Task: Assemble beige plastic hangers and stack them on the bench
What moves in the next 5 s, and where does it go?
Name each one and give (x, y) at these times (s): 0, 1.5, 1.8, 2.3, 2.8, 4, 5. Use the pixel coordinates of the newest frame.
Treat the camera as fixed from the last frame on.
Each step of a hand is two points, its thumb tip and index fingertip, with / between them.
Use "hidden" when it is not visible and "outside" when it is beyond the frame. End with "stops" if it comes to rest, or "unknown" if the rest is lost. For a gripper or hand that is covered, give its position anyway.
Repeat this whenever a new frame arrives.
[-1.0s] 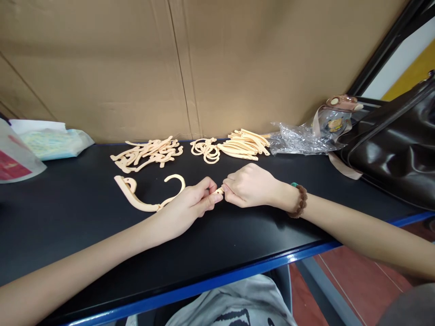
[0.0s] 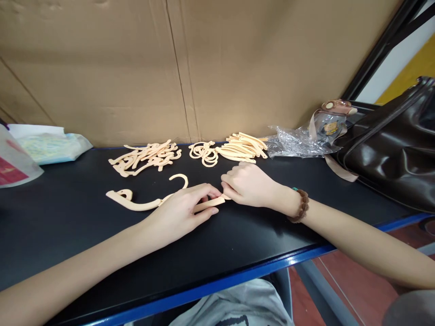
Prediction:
beige folding plastic hanger: (160, 202) (197, 201) (198, 204) (215, 212) (217, 210) (207, 201) (133, 197)
left hand: (218, 208)/(220, 200) (199, 197)/(219, 190) (192, 196)/(214, 184) (188, 190)/(208, 180) (214, 228)/(222, 185) (211, 218)/(206, 190) (145, 194)/(146, 184)
right hand: (225, 184)/(233, 190) (241, 170)/(254, 178) (221, 196)/(230, 187) (225, 199)/(217, 203) (226, 191)/(228, 194) (215, 209)/(204, 185) (214, 214)/(203, 184)

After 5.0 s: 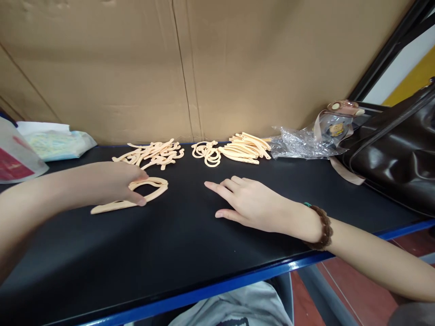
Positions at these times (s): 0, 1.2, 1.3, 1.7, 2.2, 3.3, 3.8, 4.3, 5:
beige folding plastic hanger: (136, 196) (119, 190) stops
beige notched hanger end piece: hidden hidden hidden hidden (173, 147) (225, 216) stops
beige notched hanger end piece: hidden hidden hidden hidden hidden hidden (129, 165) (136, 150) (223, 201)
right hand: (216, 215)/(206, 184) (218, 215)/(208, 188) (218, 215)/(208, 188) (217, 215)/(208, 188) (221, 205)/(214, 179) (235, 189)/(232, 177) stops

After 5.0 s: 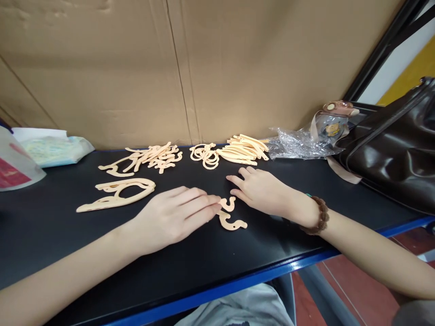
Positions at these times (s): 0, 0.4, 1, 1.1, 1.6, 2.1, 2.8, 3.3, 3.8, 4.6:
beige notched hanger end piece: (222, 204) (215, 205) (206, 216) stops
beige hanger hook: hidden hidden (210, 162) (209, 162) (205, 164) (211, 171) (213, 198) stops
beige curved hanger arm: hidden hidden hidden hidden hidden hidden hidden (241, 151) (215, 161) (209, 165)
beige curved hanger arm: hidden hidden hidden hidden hidden hidden hidden (243, 147) (217, 157) (212, 160)
left hand: (206, 213)/(225, 211) (212, 217)/(217, 201) (203, 186)/(206, 172) (204, 188)/(207, 173) (205, 190)/(206, 174) (205, 191)/(207, 177) (207, 201)/(212, 189) (208, 202)/(214, 191) (199, 180)/(194, 151) (188, 167)/(187, 178)
right hand: (232, 191)/(229, 178) (220, 179)/(214, 171) (217, 182)/(212, 168) (217, 184)/(212, 170) (217, 184)/(207, 173) (213, 194)/(205, 192) (240, 163)/(244, 162) (243, 156)/(247, 161) (224, 168)/(228, 170) (231, 154)/(223, 165)

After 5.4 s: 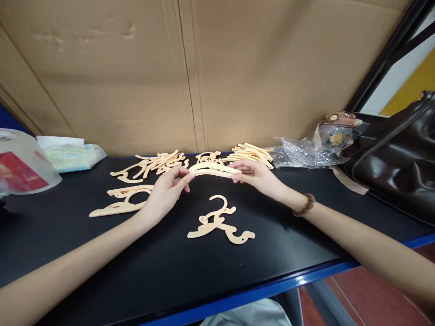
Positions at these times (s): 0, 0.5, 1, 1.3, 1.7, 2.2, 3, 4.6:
beige hanger hook: (220, 206) (220, 206) (220, 206) (220, 206) (220, 206) (220, 206) (217, 206) (223, 188)
beige curved hanger arm: (212, 172) (213, 171) (211, 173) (197, 165) (168, 188) (193, 190) (187, 208) (192, 204)
beige curved hanger arm: (216, 167) (218, 169) (217, 170) (233, 142) (226, 151) (224, 173) (233, 188) (239, 190)
left hand: (194, 175)/(190, 179) (197, 179)/(196, 170) (201, 179)/(195, 179) (177, 159)/(178, 165) (173, 154)/(180, 162) (207, 189)/(211, 180) (205, 216)/(198, 219) (211, 200)/(208, 206)
right hand: (232, 177)/(228, 169) (233, 175)/(227, 170) (231, 178)/(230, 182) (245, 156)/(238, 164) (241, 164)/(245, 176) (232, 176)/(247, 190) (236, 187)/(243, 192) (319, 230)/(299, 218)

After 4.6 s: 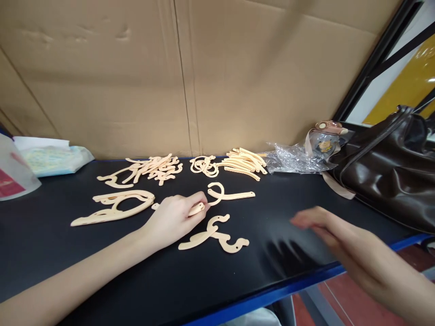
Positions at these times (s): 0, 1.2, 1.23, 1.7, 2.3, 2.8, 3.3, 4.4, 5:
beige hanger hook: (217, 194) (218, 184) (218, 184) (218, 188) (217, 190) (217, 188) (195, 169) (201, 176) (206, 180)
beige curved hanger arm: (185, 210) (184, 209) (184, 210) (181, 211) (171, 210) (175, 213) (174, 198) (173, 214) (172, 216)
beige curved hanger arm: (234, 196) hidden hidden hidden hidden hidden (225, 198) (217, 193) (218, 195)
left hand: (205, 206)/(201, 212) (206, 208)/(189, 217) (207, 208)/(189, 218) (205, 212)/(189, 225) (209, 215)/(192, 223) (215, 212)/(195, 219) (200, 186)/(199, 180) (200, 193)/(207, 191) (202, 198)/(208, 196)
right hand: (311, 236)/(292, 225) (216, 188)/(213, 193) (216, 188)/(213, 194) (213, 193)/(212, 200) (212, 195)/(223, 206) (212, 195)/(222, 204) (217, 196)/(221, 190) (218, 194)/(213, 195) (218, 196)/(213, 197)

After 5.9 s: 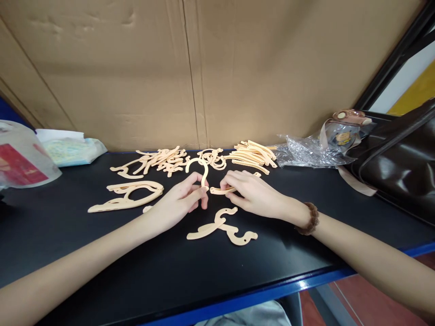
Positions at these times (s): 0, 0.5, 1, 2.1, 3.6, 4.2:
beige hanger hook: (203, 169) (218, 177) (220, 178) (221, 183) (219, 176) (220, 177)
beige curved hanger arm: (176, 203) (177, 203) (180, 204) (187, 211) (180, 201) (180, 200)
beige curved hanger arm: (230, 190) (231, 193) (233, 192) (232, 197) (233, 199) (231, 200)
left hand: (210, 187)/(207, 191) (212, 194)/(203, 212) (214, 197)/(214, 212) (216, 203)/(219, 214) (215, 196)/(208, 204) (212, 193)/(203, 207)
right hand: (228, 192)/(227, 195) (223, 201)/(228, 198) (223, 200)/(229, 198) (220, 208)/(227, 206) (216, 204)/(226, 198) (216, 204)/(228, 206)

